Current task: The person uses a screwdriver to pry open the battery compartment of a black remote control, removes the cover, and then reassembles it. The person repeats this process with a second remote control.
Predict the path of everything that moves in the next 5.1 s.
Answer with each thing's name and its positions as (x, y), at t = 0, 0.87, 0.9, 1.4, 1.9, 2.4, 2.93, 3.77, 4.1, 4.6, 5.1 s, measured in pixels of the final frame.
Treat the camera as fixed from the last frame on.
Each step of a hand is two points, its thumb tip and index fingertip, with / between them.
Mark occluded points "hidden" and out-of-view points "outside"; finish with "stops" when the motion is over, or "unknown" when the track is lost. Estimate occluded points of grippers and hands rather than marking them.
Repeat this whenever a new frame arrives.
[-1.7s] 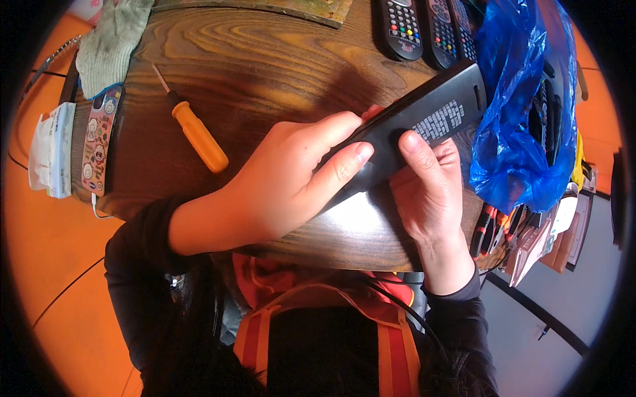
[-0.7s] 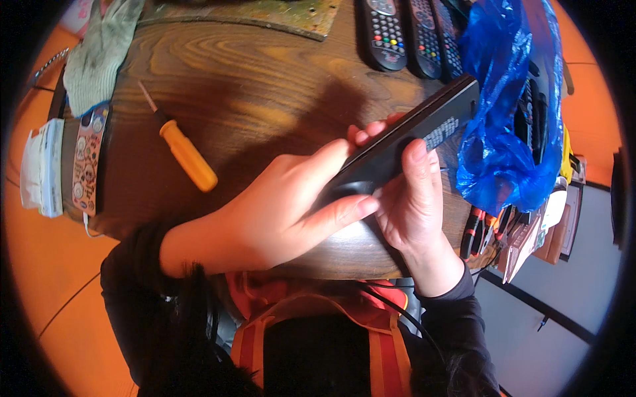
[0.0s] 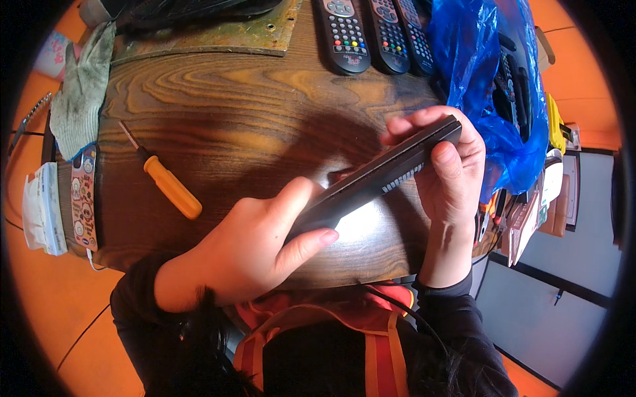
long black remote with silver panel: (370, 183) (343, 143) (345, 146) (348, 175) (342, 173) (342, 178) (349, 153) (287, 66) (252, 68) (259, 63) (221, 50)
left hand: (329, 237)/(313, 204) (296, 181)/(298, 135) (297, 184)/(299, 135) (321, 207)/(317, 158) (301, 198)/(308, 155) (301, 198)/(313, 166) (295, 183)/(300, 135) (238, 134)/(285, 94) (185, 85)/(265, 73) (210, 98)/(271, 61) (205, 101)/(256, 49)
right hand: (439, 150)/(420, 115) (457, 126)/(479, 80) (443, 139)/(484, 83) (349, 196)/(373, 149) (360, 178)/(364, 147) (361, 181)/(362, 157) (364, 178)/(377, 139) (408, 122)/(423, 81) (452, 108)/(457, 89) (439, 111)/(443, 88) (407, 120)/(406, 105)

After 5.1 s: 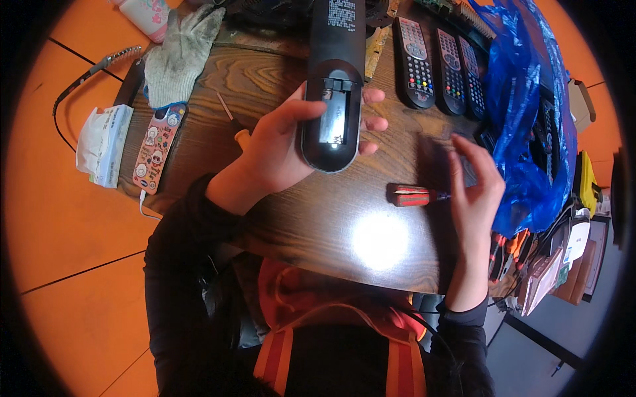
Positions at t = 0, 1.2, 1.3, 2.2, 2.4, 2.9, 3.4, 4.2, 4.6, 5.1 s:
long black remote with silver panel: (335, 65) (334, 79) (332, 79) (375, 122) (381, 151) (378, 146) (375, 115) (438, 102) (448, 64) (442, 70)
left hand: (323, 96)/(356, 71) (325, 113)/(344, 93) (329, 113)/(346, 91) (364, 157)/(367, 145) (364, 184)/(369, 169) (360, 175)/(365, 165) (344, 130)/(377, 132) (351, 123)/(381, 125) (350, 119)/(382, 140) (354, 140)/(382, 159)
right hand: (456, 154)/(457, 141) (369, 381)/(377, 387) (384, 390)/(393, 392) unknown

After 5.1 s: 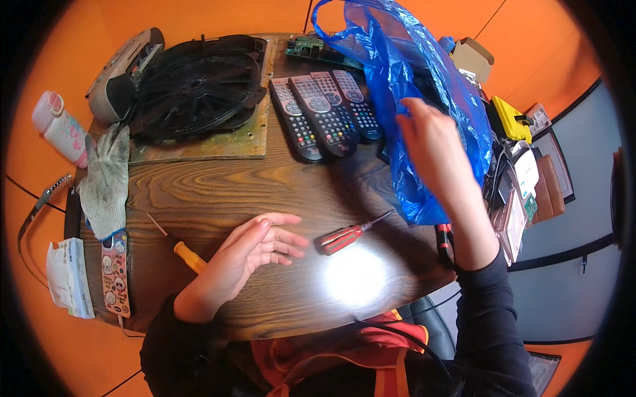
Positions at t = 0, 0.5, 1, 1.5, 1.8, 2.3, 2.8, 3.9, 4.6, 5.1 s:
worn dark gray remote with round buttons: hidden hidden hidden (324, 198) (286, 194) (337, 262) (276, 183) (283, 197) (278, 191) (276, 184)
red-handled flathead screwdriver: (353, 233) (353, 233) (353, 233) (353, 233) (353, 233) (353, 233) (353, 233) (435, 203) (364, 218) (365, 220)
left hand: (266, 219)/(298, 221) (268, 222)/(294, 223) (268, 219)/(292, 221) (227, 206)/(283, 184) (240, 198)/(255, 168) (329, 266)/(343, 240) (258, 170)/(278, 156) (275, 194)/(283, 169) (251, 183)/(272, 167) (256, 184)/(270, 164)
right hand: (399, 122)/(410, 115) (435, 127)/(423, 114) (417, 113)/(420, 100) (373, 240)/(382, 205) (348, 217)/(338, 178) (347, 203)/(344, 186) (350, 208)/(339, 188) (487, 203)/(473, 167) (363, 244)/(393, 212) (358, 239)/(379, 212)

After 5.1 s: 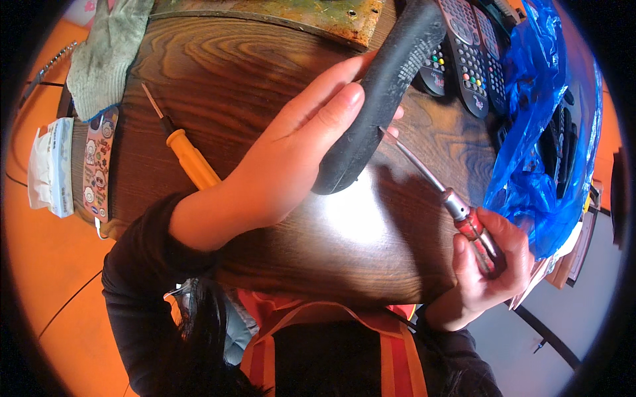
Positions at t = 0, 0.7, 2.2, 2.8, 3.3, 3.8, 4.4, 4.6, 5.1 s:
worn dark gray remote with round buttons: (378, 99) (320, 152) (334, 167) (324, 144) (331, 154) (338, 160) (350, 160) (322, 139) (324, 121)
red-handled flathead screwdriver: (454, 203) (500, 218) (520, 274) (459, 208) (461, 211) (455, 212) (422, 223) (451, 213) (456, 212)
left hand: (353, 86)/(374, 65) (368, 157)/(365, 95) (359, 191)/(356, 122) (367, 166)/(346, 91) (366, 167)/(352, 100) (363, 172)/(363, 121) (371, 161)/(369, 115) (367, 165)/(336, 92) (354, 161)/(348, 91)
right hand: (446, 232)/(482, 215) (510, 261)/(517, 206) (520, 353)/(552, 251) (461, 254)/(488, 221) (499, 255)/(485, 225) (462, 246)/(473, 204) (425, 267)/(442, 227) (444, 257)/(471, 208) (459, 250)/(477, 212)

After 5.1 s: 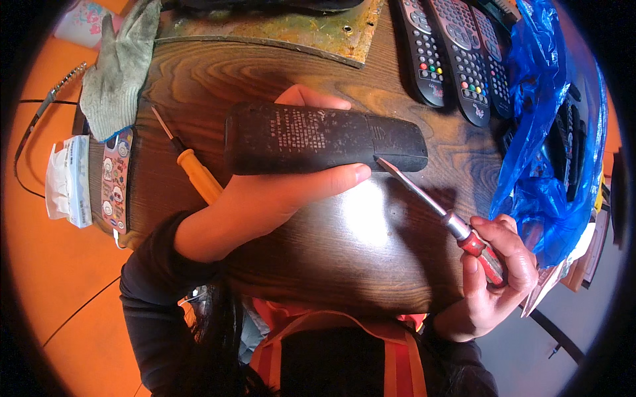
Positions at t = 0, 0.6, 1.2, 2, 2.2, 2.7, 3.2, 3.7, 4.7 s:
worn dark gray remote with round buttons: (323, 140) (323, 157) (325, 155) (363, 142) (363, 143) (369, 142) (351, 144) (350, 147) (359, 166)
red-handled flathead screwdriver: (455, 224) (442, 235) (487, 188) (461, 147) (428, 167) (400, 189) (356, 221) stops
left hand: (354, 177)/(345, 109) (361, 183)/(344, 118) (361, 181)/(339, 108) (316, 100)/(380, 107) (304, 88)/(385, 99) (346, 169)/(396, 112) (373, 183)/(391, 134) (367, 174)/(395, 126) (319, 229)/(357, 130)
right hand: (458, 261)/(478, 223) (447, 264)/(465, 240) (470, 225)/(505, 194) (464, 200)/(477, 159) (427, 186)/(421, 150) (383, 181)/(349, 186) (354, 183)/(331, 189) (354, 200)/(335, 179) (401, 209)/(481, 164)

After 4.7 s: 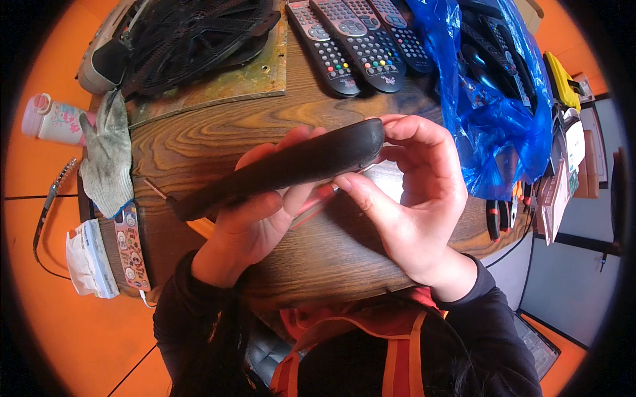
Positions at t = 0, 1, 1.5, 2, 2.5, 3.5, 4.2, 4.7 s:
worn dark gray remote with round buttons: (283, 167) (254, 182) (253, 177) (221, 151) (243, 148) (232, 160) (289, 166) (282, 159)
red-handled flathead screwdriver: (320, 198) (320, 198) (320, 198) (320, 198) (320, 198) (402, 103) (402, 152) (361, 189)
left hand: (276, 222)/(269, 143) (330, 242)/(315, 169) (318, 207)/(301, 166) (169, 150)/(256, 117) (201, 133)/(275, 132) (169, 148)/(267, 115) (250, 133)/(319, 143) (245, 133)/(308, 135)
right hand: (339, 187)/(386, 121) (292, 219)/(291, 196) (292, 211)/(286, 192) (416, 311)/(458, 257) unknown

